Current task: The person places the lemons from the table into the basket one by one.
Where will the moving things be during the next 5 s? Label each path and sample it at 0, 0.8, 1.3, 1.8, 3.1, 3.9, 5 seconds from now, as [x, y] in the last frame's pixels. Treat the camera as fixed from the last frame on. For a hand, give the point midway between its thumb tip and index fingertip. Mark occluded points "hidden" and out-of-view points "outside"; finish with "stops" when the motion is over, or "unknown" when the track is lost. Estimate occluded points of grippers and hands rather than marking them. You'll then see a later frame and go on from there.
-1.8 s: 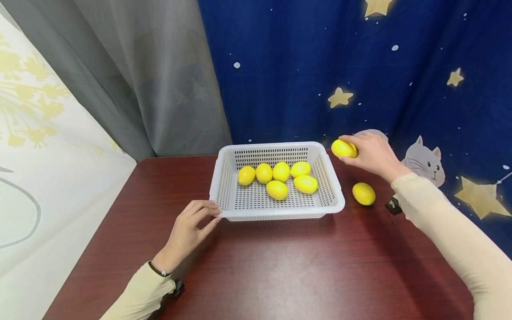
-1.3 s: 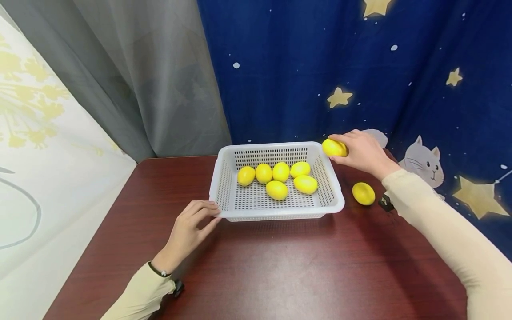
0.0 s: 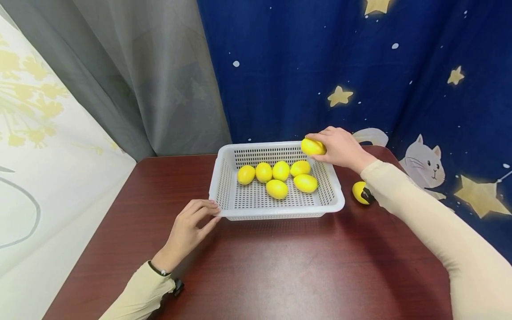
yellow lemon: [313, 148] [296, 149] [289, 150] [281, 152] [261, 163] [253, 178] [255, 183]
right hand: [305, 148] [287, 149] [279, 151] [272, 153] [251, 164] [245, 181] [247, 186]

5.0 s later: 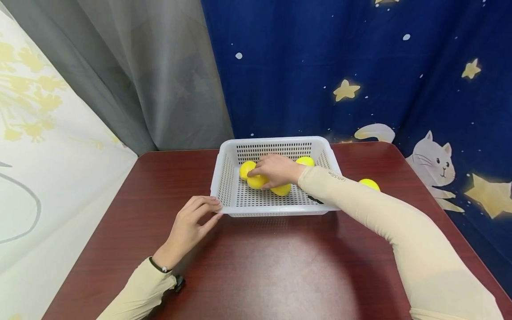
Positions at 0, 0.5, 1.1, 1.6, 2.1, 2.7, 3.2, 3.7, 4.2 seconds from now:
right hand: [249, 183] [250, 185] [250, 185] [251, 186] [253, 184] [256, 171] [264, 163] [275, 160] [297, 156]

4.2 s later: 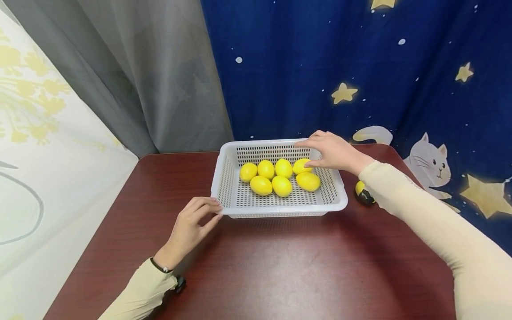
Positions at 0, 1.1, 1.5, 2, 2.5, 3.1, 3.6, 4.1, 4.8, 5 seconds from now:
yellow lemon: [364, 190] [364, 190] [364, 190] [364, 190] [364, 190] [368, 190] [366, 189] [367, 188] [368, 176] [368, 174]
right hand: [296, 157] [334, 158] [345, 165] [354, 175] [356, 184] [357, 189] [358, 189] [360, 187] [361, 175] [360, 172]

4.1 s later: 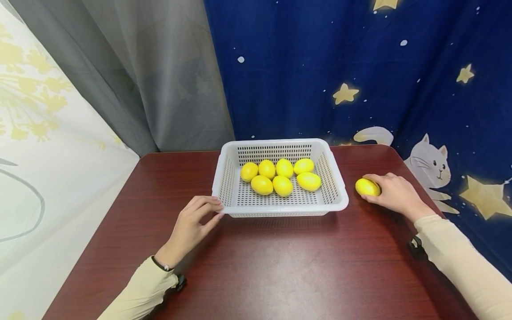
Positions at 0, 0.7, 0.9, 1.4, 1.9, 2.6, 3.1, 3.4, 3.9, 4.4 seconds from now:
yellow lemon: [368, 188] [369, 176] [368, 174] [361, 168] [355, 157] [337, 148] [322, 146] [315, 146] [303, 145] [291, 146]
right hand: [360, 187] [362, 175] [361, 172] [354, 166] [347, 155] [330, 148] [316, 146] [307, 147] [294, 147] [282, 148]

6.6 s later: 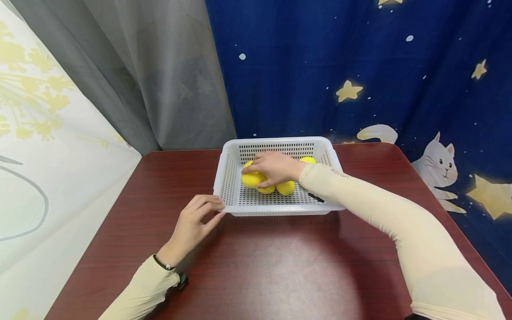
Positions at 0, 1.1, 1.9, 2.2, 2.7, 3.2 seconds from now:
yellow lemon: [254, 179] [247, 187] [249, 192] [249, 193] [249, 198] [249, 198]
right hand: [244, 182] [239, 190] [240, 195] [242, 194] [247, 185] [253, 175]

